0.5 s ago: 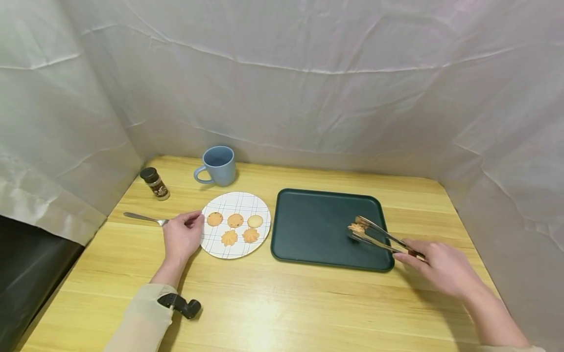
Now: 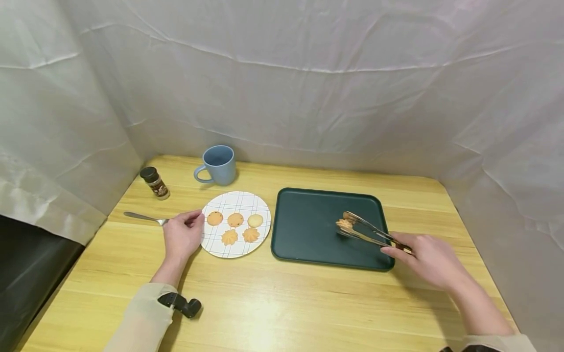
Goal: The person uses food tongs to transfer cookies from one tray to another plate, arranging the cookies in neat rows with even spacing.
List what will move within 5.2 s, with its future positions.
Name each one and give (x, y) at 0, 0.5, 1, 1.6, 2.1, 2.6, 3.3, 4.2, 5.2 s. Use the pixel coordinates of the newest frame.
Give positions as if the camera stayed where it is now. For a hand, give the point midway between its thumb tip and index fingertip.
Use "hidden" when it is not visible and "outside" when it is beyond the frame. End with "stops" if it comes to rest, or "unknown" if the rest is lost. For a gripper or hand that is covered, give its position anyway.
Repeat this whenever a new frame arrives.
metal food tongs: (374, 234) (358, 229) (341, 224) (321, 220) (304, 219) (285, 221) (264, 223) (243, 226) (234, 229)
flower-shaped golden cookie: (345, 224) (330, 222) (313, 218) (294, 216) (277, 215) (259, 219) (241, 222) (218, 228) (213, 232)
right hand: (384, 243) (371, 239) (355, 233) (335, 228) (319, 225) (300, 227) (279, 227) (262, 236) (252, 237)

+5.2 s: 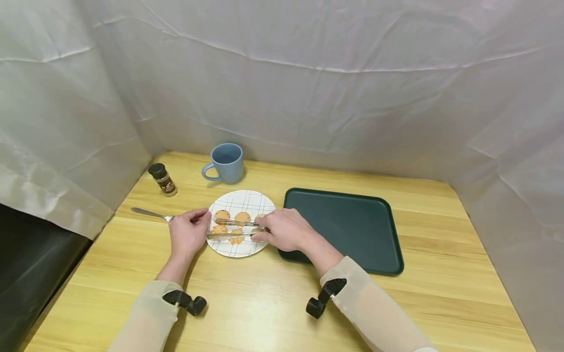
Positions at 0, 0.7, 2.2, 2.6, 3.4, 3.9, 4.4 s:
metal food tongs: (241, 229) (240, 228) (244, 227) (267, 220) (348, 207) (399, 212) (426, 221)
right hand: (259, 237) (256, 235) (261, 235) (279, 225) (357, 215) (404, 226) (430, 237)

